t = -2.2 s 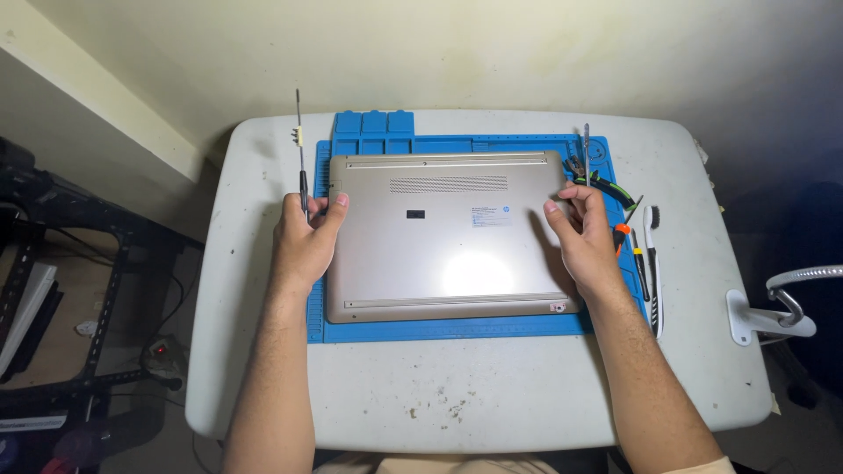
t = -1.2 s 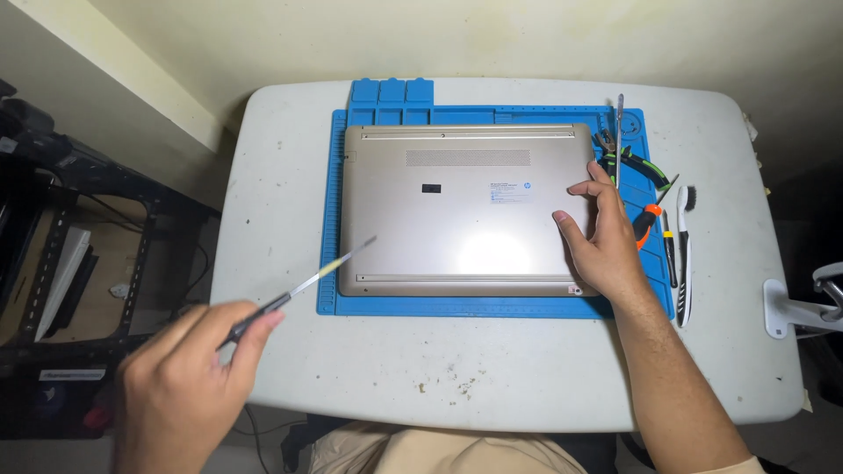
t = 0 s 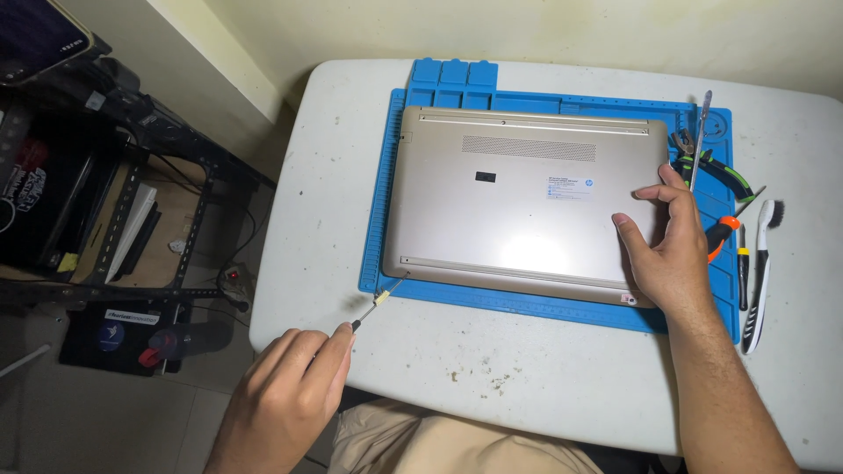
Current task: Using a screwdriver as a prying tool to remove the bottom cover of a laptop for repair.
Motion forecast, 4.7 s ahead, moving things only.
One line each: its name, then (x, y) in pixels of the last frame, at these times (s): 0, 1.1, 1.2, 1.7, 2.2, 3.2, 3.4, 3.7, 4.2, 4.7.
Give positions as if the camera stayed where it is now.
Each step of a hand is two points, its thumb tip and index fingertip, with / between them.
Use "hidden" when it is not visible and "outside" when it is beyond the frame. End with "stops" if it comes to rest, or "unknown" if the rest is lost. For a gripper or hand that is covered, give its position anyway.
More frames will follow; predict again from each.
black-handled thin screwdriver: (369, 312) (382, 310) (388, 306) (383, 308) (388, 307) (390, 297) stops
left hand: (347, 346)/(351, 331) (385, 341)/(352, 340) (349, 336)/(368, 346) (389, 326)/(356, 363) (397, 324)/(361, 370) (389, 312)/(366, 351) (350, 317)/(374, 326) (346, 318)/(367, 349) (390, 305)/(370, 345) (393, 307)/(368, 342)

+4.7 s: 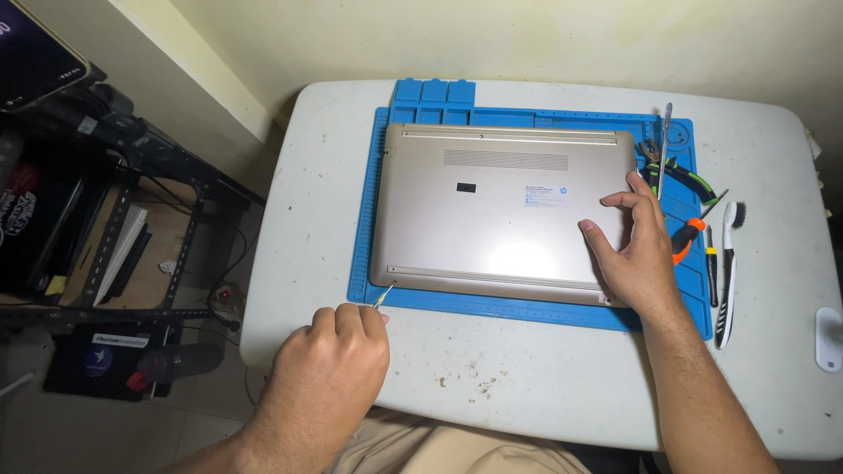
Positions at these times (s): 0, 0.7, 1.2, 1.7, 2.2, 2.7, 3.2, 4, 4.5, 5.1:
black-handled thin screwdriver: (379, 302) (436, 297) (467, 288) (476, 289) (471, 281) (578, 318) (361, 176) (342, 145) (519, 249) (582, 319)
silver laptop: (504, 215) (504, 215) (504, 215) (504, 215) (504, 215) (504, 215) (504, 209) (493, 197) stops
left hand: (380, 313)/(356, 348) (399, 311)/(395, 315) (436, 297)/(439, 313) (460, 299)/(455, 308) (448, 298)/(442, 300) (552, 336)/(541, 342) (394, 225)/(371, 227) (390, 194)/(364, 202) (479, 270)/(475, 261) (552, 337)/(556, 326)
right hand: (587, 226)/(606, 203) (551, 255)/(540, 232) (553, 256)/(552, 249) (509, 285)/(503, 271) (565, 251)/(571, 234) (619, 236)/(638, 204) (607, 233)/(647, 200) (600, 234)/(636, 210) (591, 238)/(626, 215) (589, 238)/(621, 211)

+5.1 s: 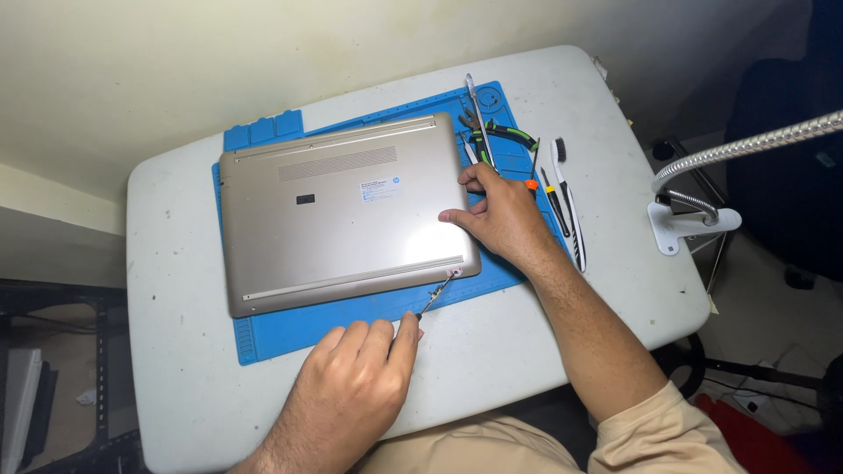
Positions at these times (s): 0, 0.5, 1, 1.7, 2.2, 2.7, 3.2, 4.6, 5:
black-handled thin screwdriver: (428, 303) (440, 299) (456, 299) (458, 300) (461, 301) (458, 301) (459, 302) (449, 297) (447, 296)
left hand: (404, 331)/(409, 319) (408, 334)/(419, 322) (450, 341)/(443, 309) (472, 348)/(454, 318) (482, 347)/(459, 316) (481, 338)/(464, 321) (492, 343)/(477, 352) (482, 333)/(467, 348) (476, 332)/(474, 355)

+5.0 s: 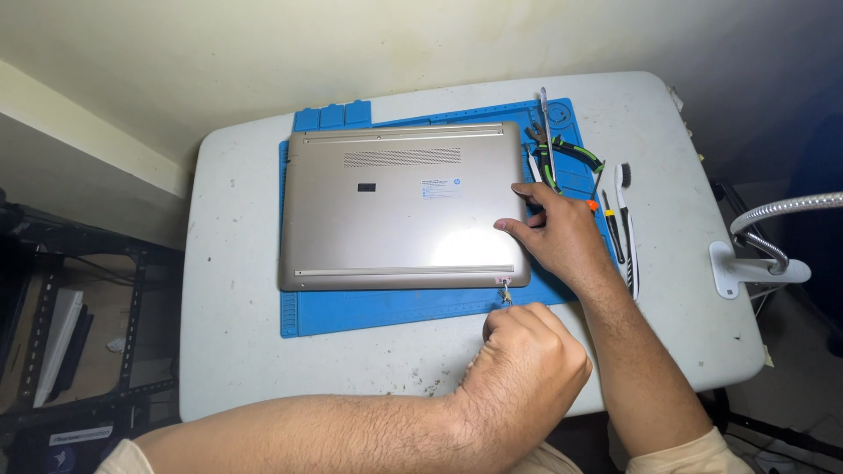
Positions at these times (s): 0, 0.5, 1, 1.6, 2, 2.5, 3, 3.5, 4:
black-handled thin screwdriver: (506, 299) (510, 301) (505, 300) (429, 295) (470, 306) (475, 302) (476, 304) (502, 293) (505, 293)
left hand: (532, 339)/(527, 361) (542, 342)/(523, 359) (521, 343)/(515, 363) (405, 313)/(397, 304) (430, 320)/(447, 328) (432, 318)/(450, 327) (434, 319)/(450, 331) (504, 339)/(502, 357) (518, 339)/(519, 330)

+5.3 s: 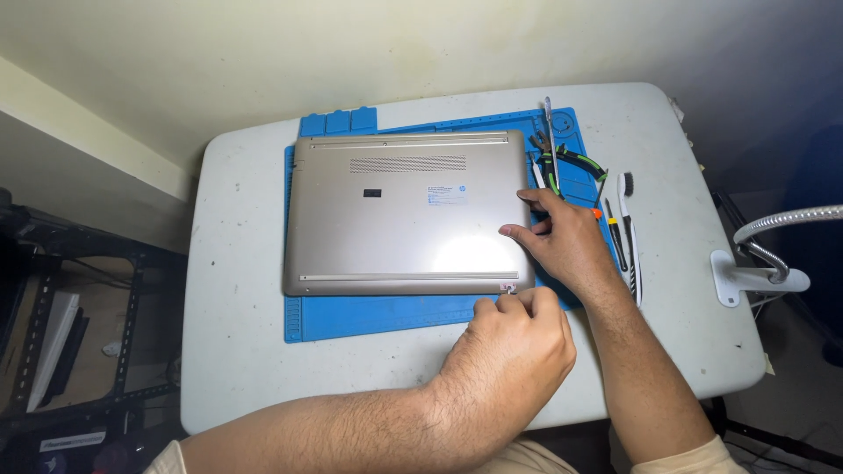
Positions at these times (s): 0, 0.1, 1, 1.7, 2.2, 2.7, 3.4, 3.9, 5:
black-handled thin screwdriver: (508, 292) (507, 293) (497, 300) hidden hidden (523, 305) (529, 315) (526, 313) (390, 306)
left hand: (527, 329)/(530, 329) (520, 331)/(528, 341) (448, 322)/(467, 335) (483, 323)/(496, 338) (509, 332)/(527, 354) (539, 352)/(550, 370) (565, 357)/(551, 366) (548, 343)/(541, 318) (370, 315)/(359, 318)
right hand: (503, 232)/(520, 198) (503, 233)/(520, 197) (504, 232)/(522, 196) (503, 232)/(522, 196) (504, 233)/(522, 198) (503, 233)/(521, 196) (504, 233)/(521, 197) (505, 233)/(522, 197) (557, 164)/(569, 158)

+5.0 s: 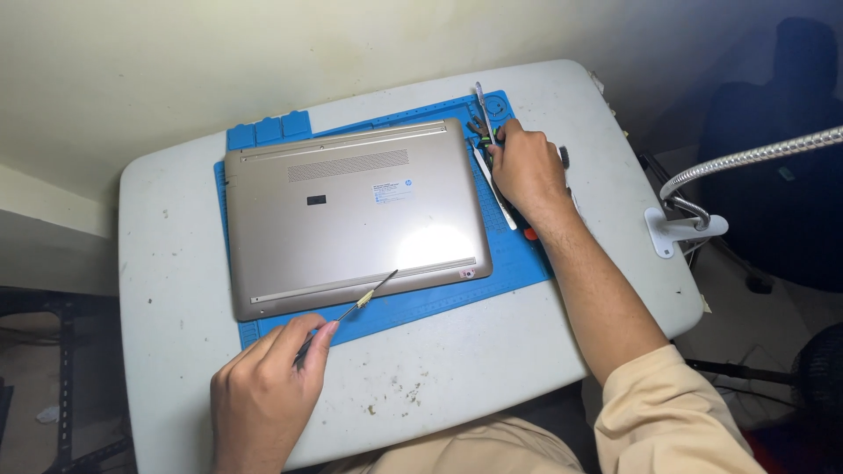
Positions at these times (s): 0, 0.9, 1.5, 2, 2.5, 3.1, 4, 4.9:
black-handled thin screwdriver: (348, 313) (318, 328) (338, 326) (398, 317) (427, 306) (444, 258) (517, 273) (341, 212)
slim metal pry tool: (487, 118) (515, 227) (509, 268) (503, 277) (508, 268) (505, 266) (523, 206) (479, 126)
left hand: (328, 327)/(316, 332) (296, 343)/(286, 349) (311, 342)/(304, 350) (376, 340)/(369, 338) (413, 328)/(404, 325) (453, 302)/(428, 298) (469, 282)/(471, 288) (395, 253)/(371, 258)
right hand: (494, 147)/(504, 139) (527, 220)/(540, 233) (509, 266)/(545, 270) (505, 276)/(541, 293) (511, 267)/(522, 269) (508, 257)/(517, 260) (531, 206)/(533, 214) (497, 151)/(495, 133)

